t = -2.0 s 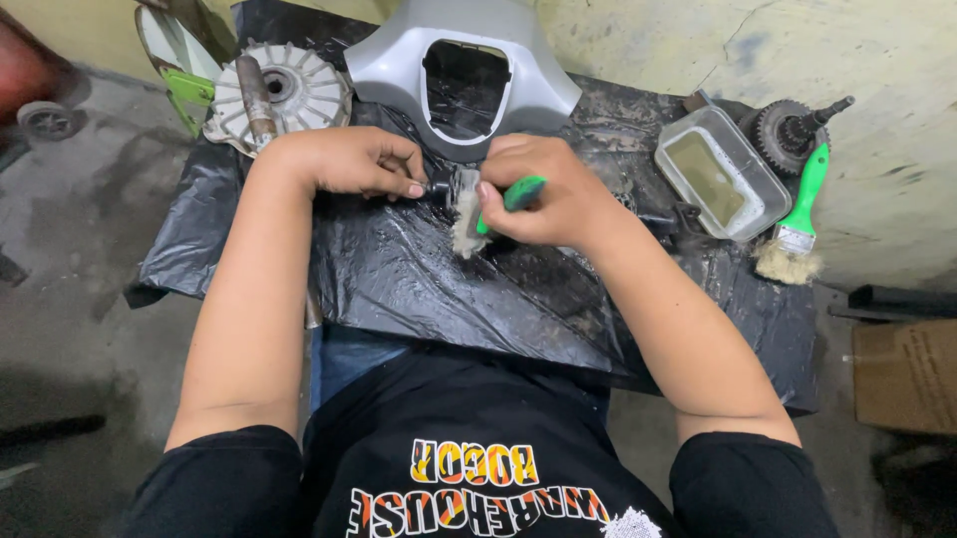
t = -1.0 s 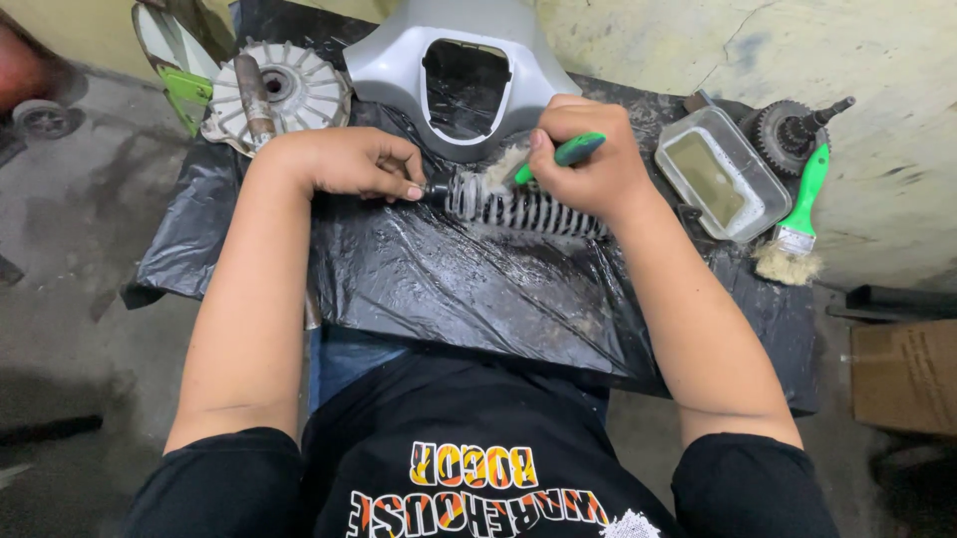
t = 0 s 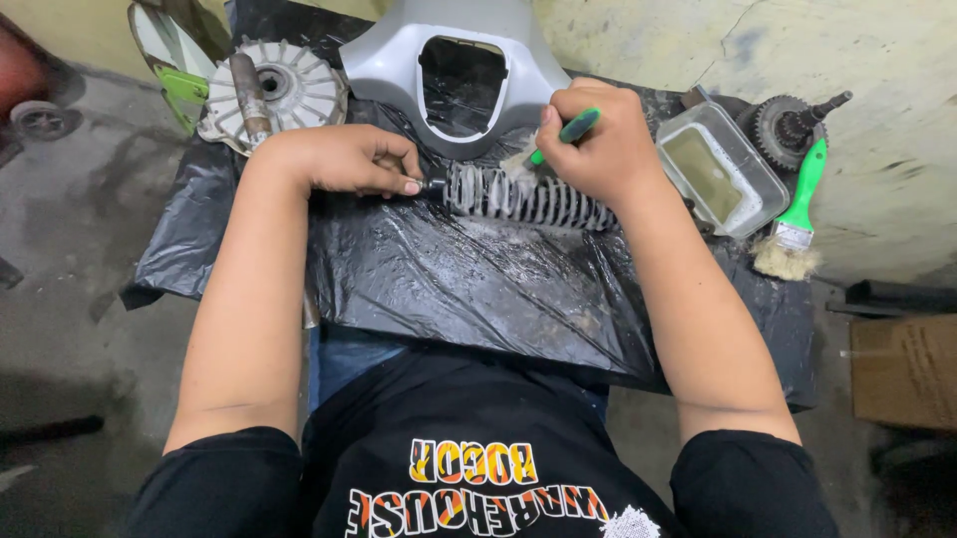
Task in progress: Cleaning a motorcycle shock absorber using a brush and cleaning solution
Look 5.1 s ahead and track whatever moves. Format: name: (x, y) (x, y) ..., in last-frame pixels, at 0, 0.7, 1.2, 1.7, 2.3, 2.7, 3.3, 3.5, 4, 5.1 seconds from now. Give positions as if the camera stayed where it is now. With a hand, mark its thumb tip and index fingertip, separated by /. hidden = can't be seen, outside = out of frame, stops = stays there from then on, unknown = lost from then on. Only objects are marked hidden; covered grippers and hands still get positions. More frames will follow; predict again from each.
green-handled paintbrush: (553, 143) (641, 146) (589, 152) (591, 154) (605, 148) (639, 130) (596, 136) (635, 136) (565, 166) (546, 179)
right hand: (549, 112)/(570, 147) (634, 119)/(667, 148) (581, 120)/(612, 158) (579, 109)/(599, 162) (593, 91)/(591, 147) (634, 72)/(662, 138) (594, 77)/(579, 133) (630, 79)/(659, 139) (558, 121)/(556, 176) (529, 155)/(552, 189)

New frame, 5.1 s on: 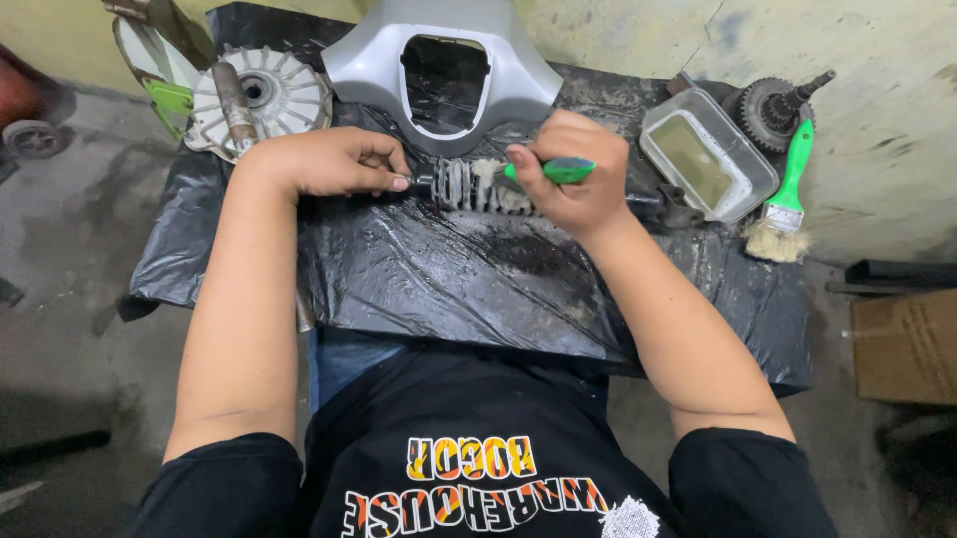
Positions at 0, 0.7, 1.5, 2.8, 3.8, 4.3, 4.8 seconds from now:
green-handled paintbrush: (531, 172) (552, 156) (591, 135) (632, 126) (627, 122) (618, 119) (638, 124)
right hand: (512, 149)/(538, 182) (535, 121)/(572, 172) (555, 103)/(579, 159) (619, 71)/(628, 131) (614, 73)/(641, 130) (602, 73)/(628, 135) (628, 77)/(647, 139)

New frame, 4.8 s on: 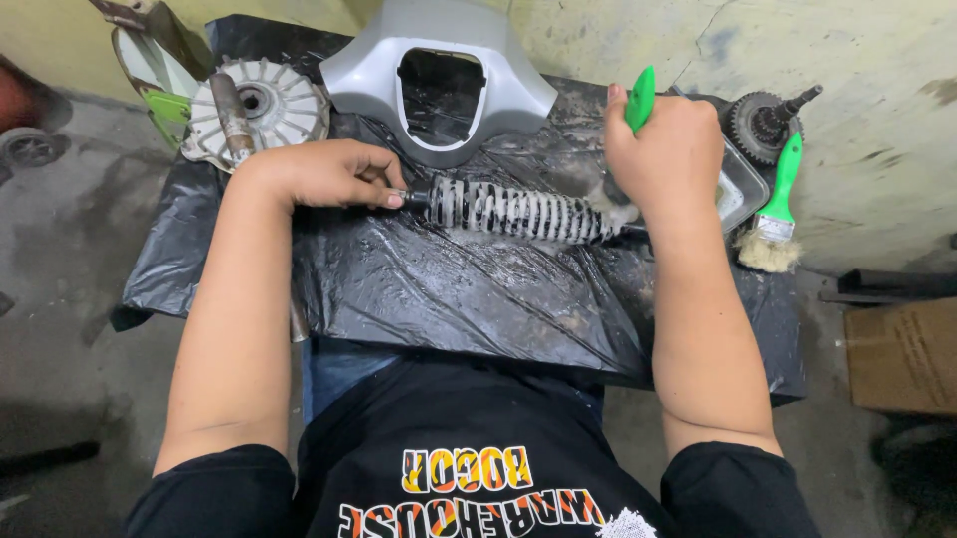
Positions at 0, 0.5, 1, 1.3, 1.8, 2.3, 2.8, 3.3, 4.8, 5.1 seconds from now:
green-handled paintbrush: (630, 138) (637, 132) (631, 130) (665, 157) (713, 214) (672, 181) (688, 171) (681, 171) (667, 182) (668, 177)
right hand: (619, 92)/(638, 152) (613, 81)/(662, 140) (619, 111)/(625, 123) (677, 133)/(668, 149) (733, 188)/(721, 204) (665, 143)/(674, 167) (683, 137)/(660, 176) (693, 130)/(657, 177) (671, 144)/(640, 188) (677, 138)/(642, 186)

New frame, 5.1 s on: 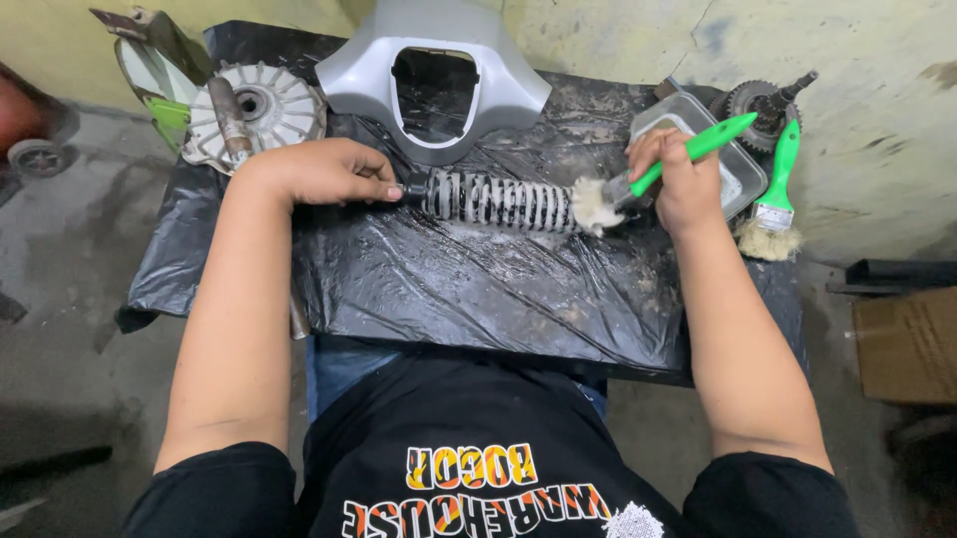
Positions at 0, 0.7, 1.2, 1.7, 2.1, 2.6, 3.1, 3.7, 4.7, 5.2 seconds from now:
right hand: (669, 128)/(637, 177) (672, 136)/(638, 175) (639, 138)/(630, 165) (642, 145)/(629, 177) (647, 128)/(628, 162) (659, 120)/(638, 156) (664, 128)/(639, 173) (671, 136)/(639, 181) (638, 142)/(616, 173) (650, 131)/(626, 167)

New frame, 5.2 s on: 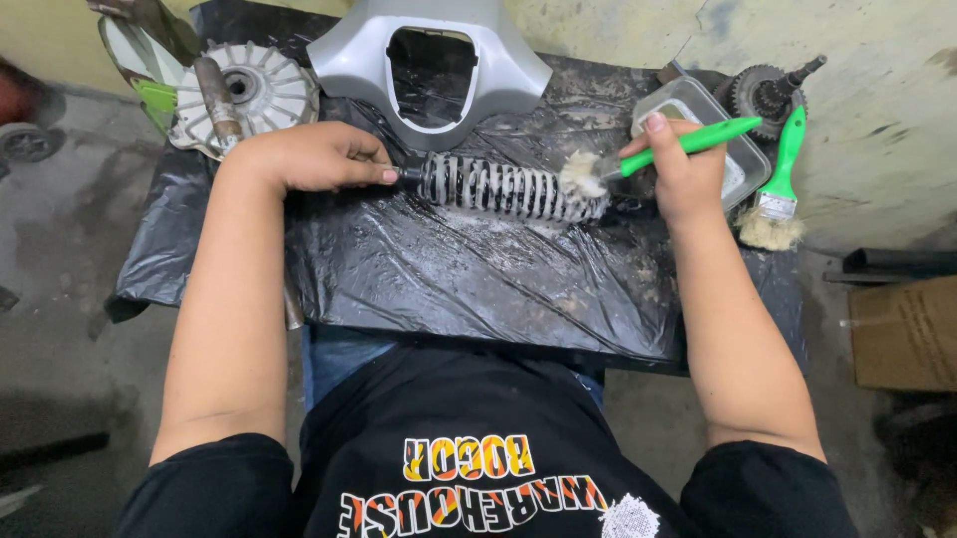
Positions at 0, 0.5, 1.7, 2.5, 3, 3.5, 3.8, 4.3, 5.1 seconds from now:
right hand: (654, 116)/(628, 154) (648, 127)/(620, 168) (628, 130)/(613, 153) (648, 123)/(624, 159) (651, 112)/(625, 143) (645, 142)/(619, 154) (662, 117)/(628, 160) (659, 112)/(625, 161) (674, 117)/(648, 150)

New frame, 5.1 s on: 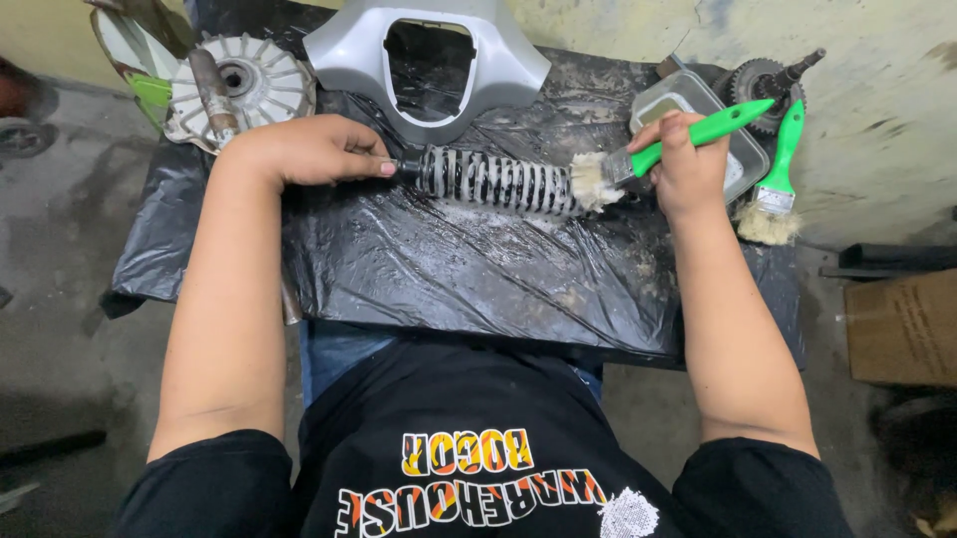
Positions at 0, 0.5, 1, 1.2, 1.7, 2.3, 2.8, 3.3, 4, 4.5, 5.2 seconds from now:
green-handled paintbrush: (668, 148) (624, 138) (632, 171) (626, 161) (651, 135) (605, 141) (600, 164) stops
right hand: (674, 111)/(648, 145) (643, 130)/(600, 130) (663, 127)/(609, 173) (645, 114)/(609, 154) (693, 91)/(637, 107) (639, 124)/(608, 129) (630, 148)/(607, 154) (631, 143)/(605, 155) (624, 142)/(600, 162) (627, 135)/(605, 157) (633, 143)/(605, 164)

